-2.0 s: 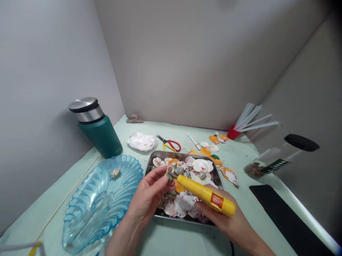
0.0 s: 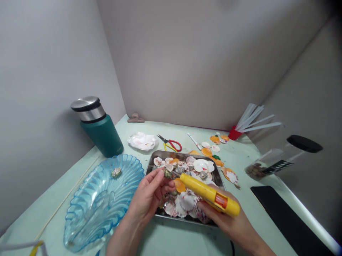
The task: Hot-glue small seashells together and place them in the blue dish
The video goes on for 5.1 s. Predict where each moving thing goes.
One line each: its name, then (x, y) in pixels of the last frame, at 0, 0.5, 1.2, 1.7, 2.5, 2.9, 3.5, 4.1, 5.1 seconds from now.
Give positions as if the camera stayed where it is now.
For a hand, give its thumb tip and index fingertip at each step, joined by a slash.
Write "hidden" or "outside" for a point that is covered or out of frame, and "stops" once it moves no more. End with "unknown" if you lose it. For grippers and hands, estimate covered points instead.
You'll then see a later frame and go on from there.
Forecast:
yellow hot glue gun: (209, 194) (215, 189) (213, 187) (222, 182) (218, 180) (218, 180) (216, 180) (213, 180) (201, 169)
small greenish-brown spiral shell: (168, 174) (164, 174) (105, 177) stops
small gray-white spiral shell: hidden hidden hidden hidden hidden (168, 169) (160, 168) hidden (179, 183)
left hand: (168, 172)/(169, 171) (162, 173)/(161, 165) (103, 180)/(102, 173) (156, 180)/(159, 185) (164, 172)/(168, 167) (167, 171)/(167, 161) (166, 169)/(164, 163) (166, 174)/(167, 175) (179, 185)/(184, 187)
right hand: (199, 202)/(200, 204) (202, 201)/(201, 190) (201, 202)/(199, 189) (207, 192)/(204, 184) (207, 189)/(203, 183) (206, 188)/(202, 183) (205, 189)/(202, 183) (204, 190)/(202, 182) (188, 179)/(189, 178)

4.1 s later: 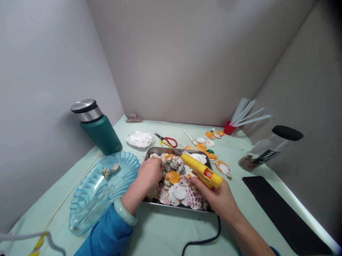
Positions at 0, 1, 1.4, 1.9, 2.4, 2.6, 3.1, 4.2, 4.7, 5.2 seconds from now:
yellow hot glue gun: (201, 170) (189, 159) (197, 159) (197, 160) (193, 162) (193, 162) hidden (196, 166) (180, 166) (198, 162)
small gray-white spiral shell: hidden (169, 174) (158, 169) (166, 168) (173, 173) (172, 174) (171, 173) (154, 158) (157, 162) (166, 169)
left hand: (161, 168)/(162, 169) (169, 175)/(174, 176) (165, 168)/(167, 166) (165, 169)/(170, 162) (170, 173)/(173, 168) (170, 173)/(173, 169) (170, 173)/(173, 169) (152, 160)/(153, 155) (156, 164)/(157, 160) (164, 170)/(165, 166)
right hand: (193, 179)/(192, 173) (176, 169)/(178, 168) (180, 167)/(183, 165) (180, 168)/(183, 165) stops

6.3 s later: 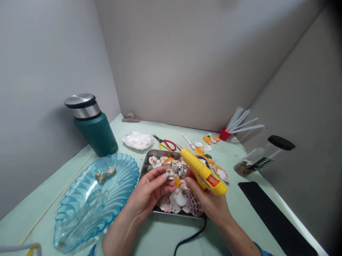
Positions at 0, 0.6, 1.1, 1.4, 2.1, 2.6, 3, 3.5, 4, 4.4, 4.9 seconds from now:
yellow hot glue gun: (203, 172) (194, 187) (194, 188) (193, 191) (193, 192) (194, 190) (193, 192) (193, 193) (194, 191) (193, 193) (193, 195)
small gray-white spiral shell: (170, 174) (162, 167) stops
left hand: (169, 175)/(171, 169) (160, 168)/(160, 161) (162, 171)/(162, 163) (163, 170)/(162, 162) stops
right hand: (187, 178)/(187, 177) (185, 192)/(185, 188) (186, 193)/(185, 188) (187, 195)/(184, 189) (187, 197)/(185, 189) (188, 194)/(185, 187) (187, 196)/(185, 189) (188, 197)/(186, 191) (189, 196)/(188, 188) (190, 199)/(186, 192) (189, 199)/(186, 193)

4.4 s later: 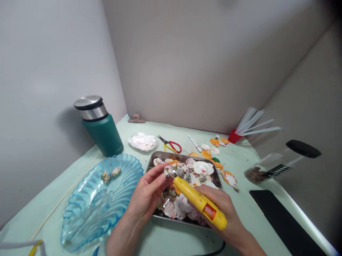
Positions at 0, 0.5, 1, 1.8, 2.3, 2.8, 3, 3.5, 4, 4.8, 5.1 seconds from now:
right hand: (197, 208)/(192, 199) (195, 208)/(192, 199) (197, 209)/(191, 200) (198, 206)/(193, 196) (197, 207)/(192, 196) (197, 208)/(193, 198) (198, 209)/(193, 198) (198, 211)/(192, 201) (199, 212)/(193, 197) (201, 213)/(194, 194) (199, 210)/(193, 195)

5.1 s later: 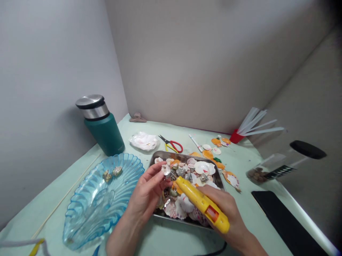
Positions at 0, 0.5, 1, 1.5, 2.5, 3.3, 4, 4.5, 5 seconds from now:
left hand: (165, 172)/(166, 164) (168, 174)/(169, 164) (170, 176)/(170, 166) (171, 178)/(171, 166) (170, 176)/(171, 166) (171, 176)/(170, 167) (169, 175)/(169, 167) (169, 174)/(168, 167) (167, 173)/(166, 165)

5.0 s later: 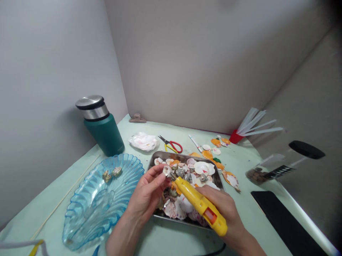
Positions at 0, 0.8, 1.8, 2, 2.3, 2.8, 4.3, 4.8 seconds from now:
right hand: (197, 207)/(193, 197) (198, 209)/(194, 198) (198, 208)/(194, 197) (198, 211)/(194, 198) (200, 212)/(194, 199) stops

